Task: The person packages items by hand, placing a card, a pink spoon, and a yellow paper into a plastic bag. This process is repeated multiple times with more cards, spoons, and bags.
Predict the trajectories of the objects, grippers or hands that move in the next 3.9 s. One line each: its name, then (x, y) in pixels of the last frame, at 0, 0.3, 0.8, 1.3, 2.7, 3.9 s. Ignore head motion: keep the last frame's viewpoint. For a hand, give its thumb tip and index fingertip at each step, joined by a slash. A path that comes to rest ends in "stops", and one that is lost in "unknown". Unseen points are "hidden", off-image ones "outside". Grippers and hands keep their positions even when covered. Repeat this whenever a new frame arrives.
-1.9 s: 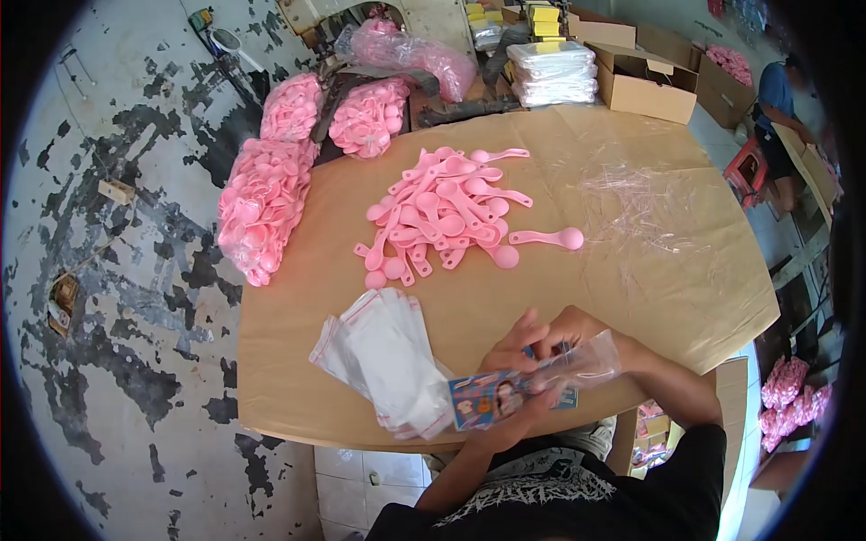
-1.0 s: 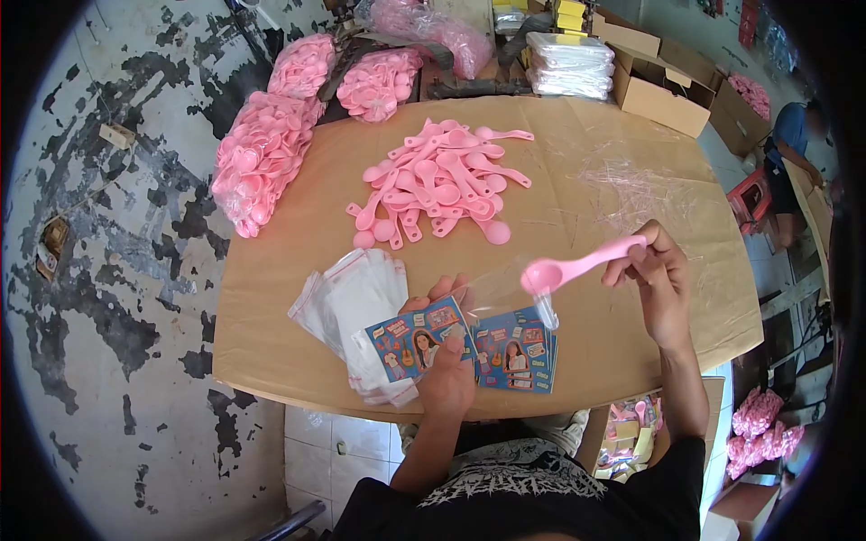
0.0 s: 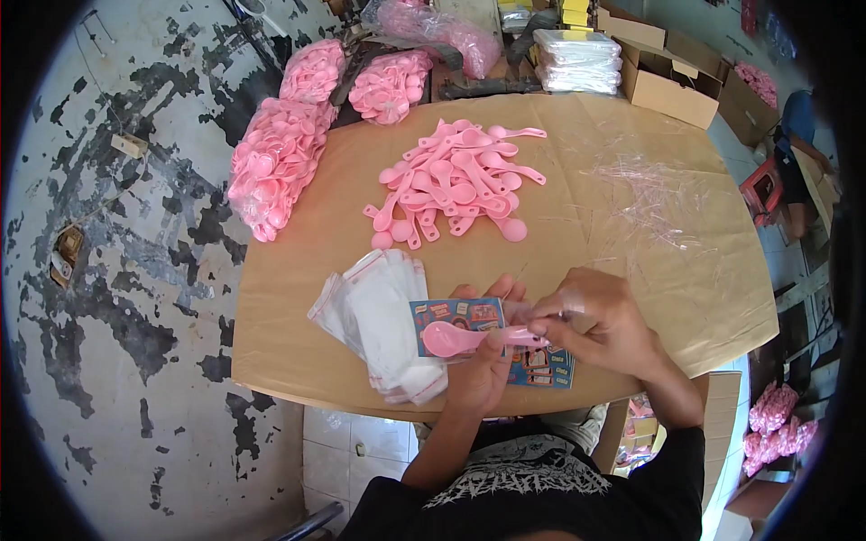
clear plastic bag: (494, 326) (598, 289) (560, 315) (559, 333) (567, 348) (564, 337)
blue picture card with yellow back: (457, 326) (577, 277) (567, 344) (558, 368) (558, 380) (561, 374)
pink plastic spoon: (480, 338) (581, 303) (548, 324) (557, 330) (556, 351) (554, 345)
left hand: (496, 337)/(468, 285) (553, 354)/(466, 270) (567, 355)/(571, 317) (537, 312)/(544, 274) (544, 332)/(557, 294) (535, 317)/(546, 285)
right hand: (545, 332)/(540, 306) (630, 292)/(641, 296) (573, 256)/(569, 208) (572, 295)/(568, 273) (732, 269)/(725, 278) (614, 323)/(606, 302)

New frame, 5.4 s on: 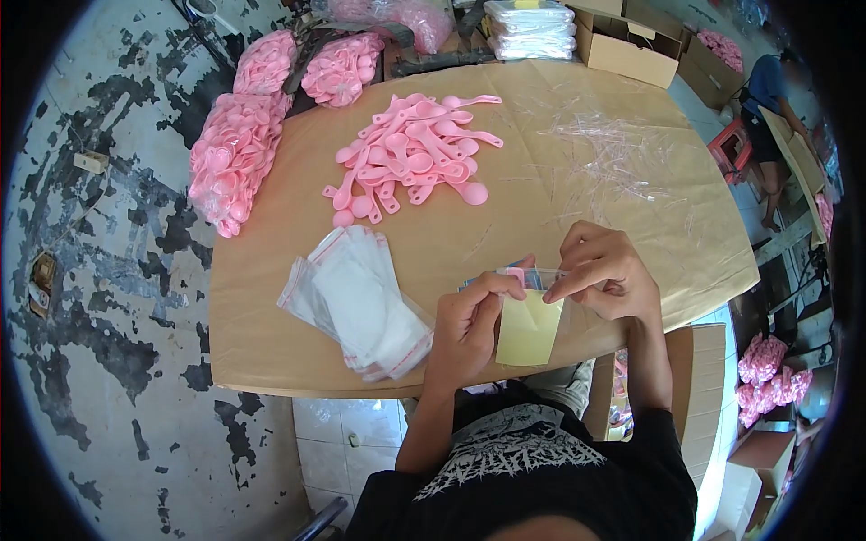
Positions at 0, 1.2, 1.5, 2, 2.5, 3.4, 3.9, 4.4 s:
left hand: (496, 291)/(513, 294) (400, 429)/(400, 433) (413, 435)/(413, 437) (414, 451)/(411, 449) (339, 439)/(346, 441) (448, 374)/(448, 370) (454, 387)/(456, 383) (362, 344)/(351, 323)
right hand: (574, 292)/(552, 295) (646, 407)/(643, 407) (655, 385)/(660, 385) (651, 387)/(656, 386) (641, 391)/(649, 389) (638, 404)/(644, 402) (695, 394)/(698, 391) (454, 298)/(454, 278)

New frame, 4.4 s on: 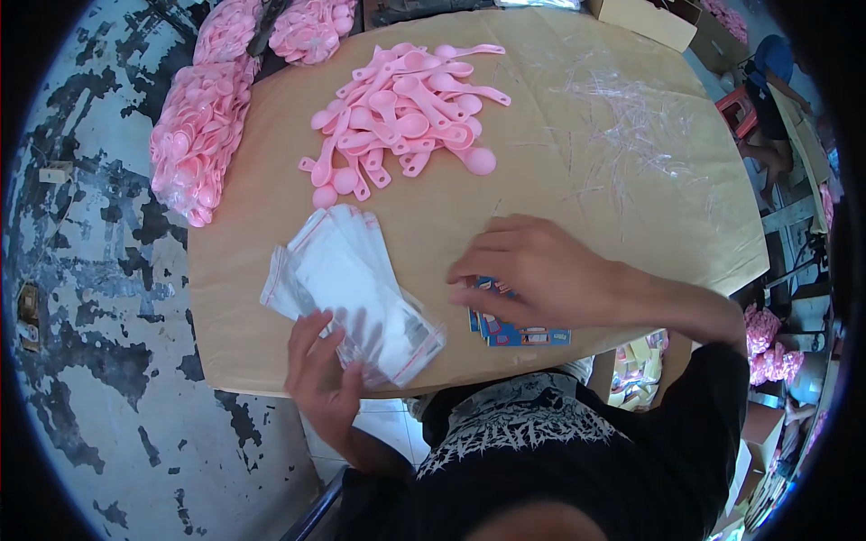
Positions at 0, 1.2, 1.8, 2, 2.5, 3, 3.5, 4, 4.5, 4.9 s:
clear plastic bag: (355, 298) (383, 254) (387, 194) (386, 190) (415, 195) (430, 197) (439, 217) (381, 195) (349, 178) (331, 170)
blue picture card with yellow back: (517, 308) (455, 238) (520, 215) (514, 214) (494, 229) (470, 203) (449, 223) (329, 207) (320, 179) (308, 178)
left hand: (360, 355)/(345, 333) (376, 225)/(397, 192) (395, 174)/(411, 171) (400, 176)/(415, 171) (440, 198)/(457, 183) (433, 207)/(457, 197) (414, 201)/(431, 165) (362, 204)/(337, 169) (347, 177)/(325, 140) (324, 170)/(306, 137)
right hand: (468, 306)/(466, 279) (424, 253)/(417, 251) (512, 210)/(506, 210) (501, 203)/(491, 203) (476, 227)/(463, 222) (461, 219)/(448, 211) (456, 233)/(453, 232) (487, 179)/(480, 167) (448, 151)/(453, 123) (461, 106)/(460, 87)

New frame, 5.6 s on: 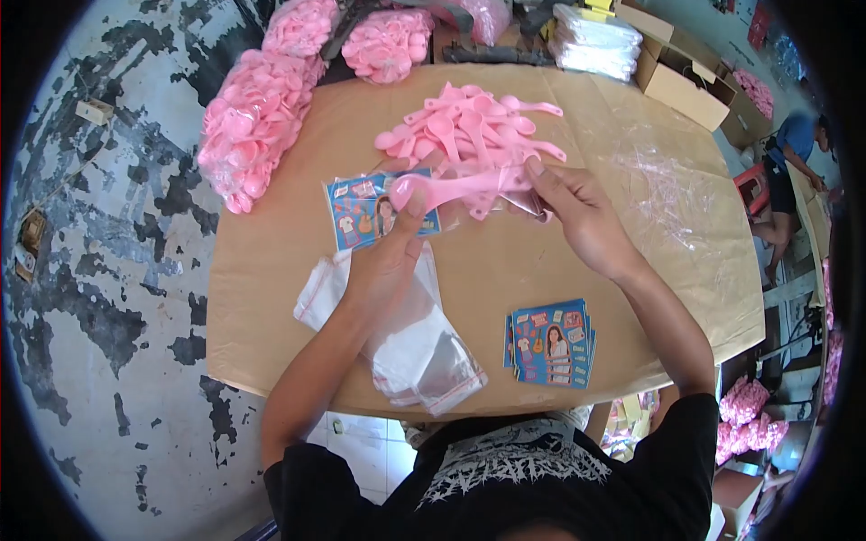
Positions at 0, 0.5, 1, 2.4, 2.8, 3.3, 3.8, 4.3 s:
clear plastic bag: (436, 200) (554, 207) (550, 246) (527, 227) (506, 236) (507, 245) (522, 255) (528, 249)
blue picture card with yellow back: (384, 208) (519, 213) (529, 294) (528, 258) (499, 266) (502, 273) (522, 261) (525, 263)
pink plastic spoon: (460, 187) (558, 201) (540, 246) (528, 205) (511, 216) (516, 229) (527, 220) (527, 215)
left hand: (412, 194)/(404, 161) (437, 208)/(431, 165) (559, 278)/(567, 235) (488, 160)/(513, 151) (491, 191)/(507, 179) (497, 194)/(517, 177) (495, 216)/(516, 203) (508, 246)/(499, 228)
right hand: (527, 172)/(506, 193) (603, 159)/(589, 161) (565, 164)/(553, 135) (702, 120)/(694, 122) (657, 135)/(643, 115) (535, 239)/(519, 221) (568, 222)/(548, 215) (584, 209)/(569, 209)

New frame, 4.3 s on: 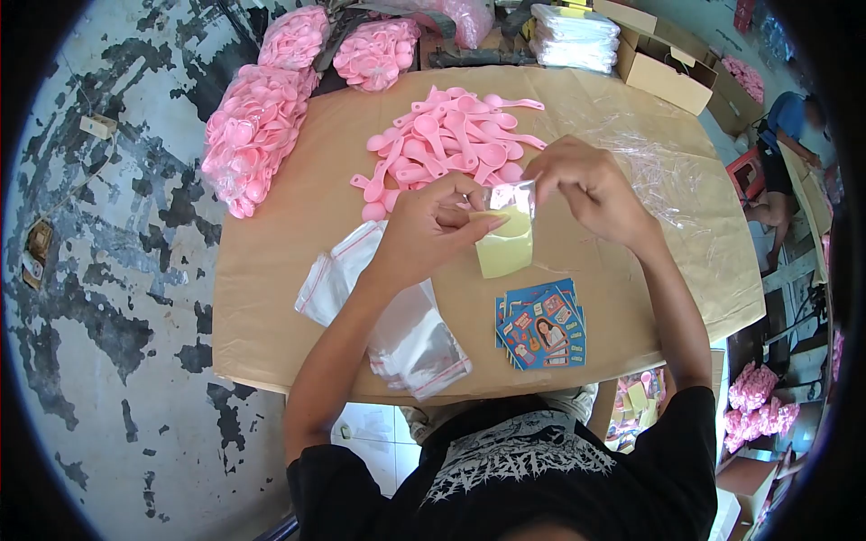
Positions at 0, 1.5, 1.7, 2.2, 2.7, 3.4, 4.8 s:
clear plastic bag: hidden (398, 301) (397, 301) (430, 235) (458, 226) (386, 181) (386, 190)
blue picture card with yellow back: (540, 327) (540, 327) (540, 327) (540, 327) (539, 322) (521, 222) (380, 193)
left hand: (487, 225)/(477, 210) (395, 373)/(391, 336) (396, 370)/(388, 333) (399, 374)/(390, 336) (445, 184)/(462, 175) (434, 178)/(447, 178) (415, 185)/(396, 147)
right hand: (558, 187)/(542, 187) (519, 323)/(522, 297) (432, 326)/(447, 312) (465, 257)/(456, 258) (549, 313)/(552, 293) (525, 234)/(515, 236) (537, 134)/(535, 118)

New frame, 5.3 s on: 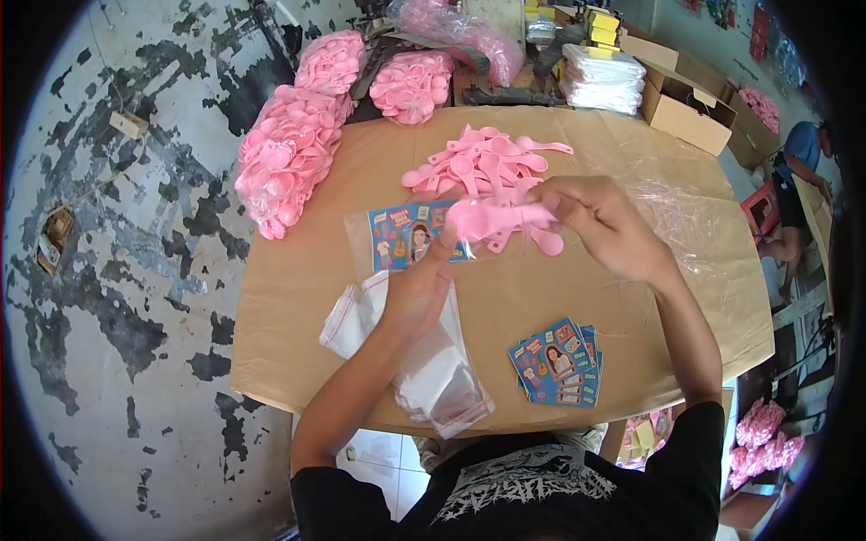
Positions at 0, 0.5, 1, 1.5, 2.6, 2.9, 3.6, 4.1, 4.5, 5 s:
clear plastic bag: (436, 233) (584, 228) (518, 283) (504, 277) (487, 251) (486, 250) (503, 265) (503, 283) (504, 284) (656, 356)
blue picture card with yellow back: (417, 235) (557, 229) (530, 309) (511, 310) (492, 291) (493, 281) (504, 296) (503, 291) (505, 297) (654, 368)
pink plastic spoon: (501, 218) (614, 226) (518, 268) (516, 281) (499, 254) (499, 246) (505, 253) (509, 251) (511, 252) (664, 327)
left hand: (443, 226)/(433, 193) (475, 237)/(461, 187) (529, 289)/(543, 256) (482, 239)/(502, 225) (474, 224)/(489, 204) (471, 220)/(498, 213) (482, 229)/(503, 216) (480, 253)/(498, 241) (483, 271)/(478, 260) (404, 351)/(404, 277)
right hand: (549, 213)/(531, 204) (639, 196)/(647, 206) (538, 213)/(525, 185) (524, 225)/(517, 204) (634, 190)/(620, 187) (616, 154)/(601, 133) (519, 244)/(505, 238) (543, 248)/(524, 250) (543, 243)/(529, 244) (661, 351)/(650, 318)

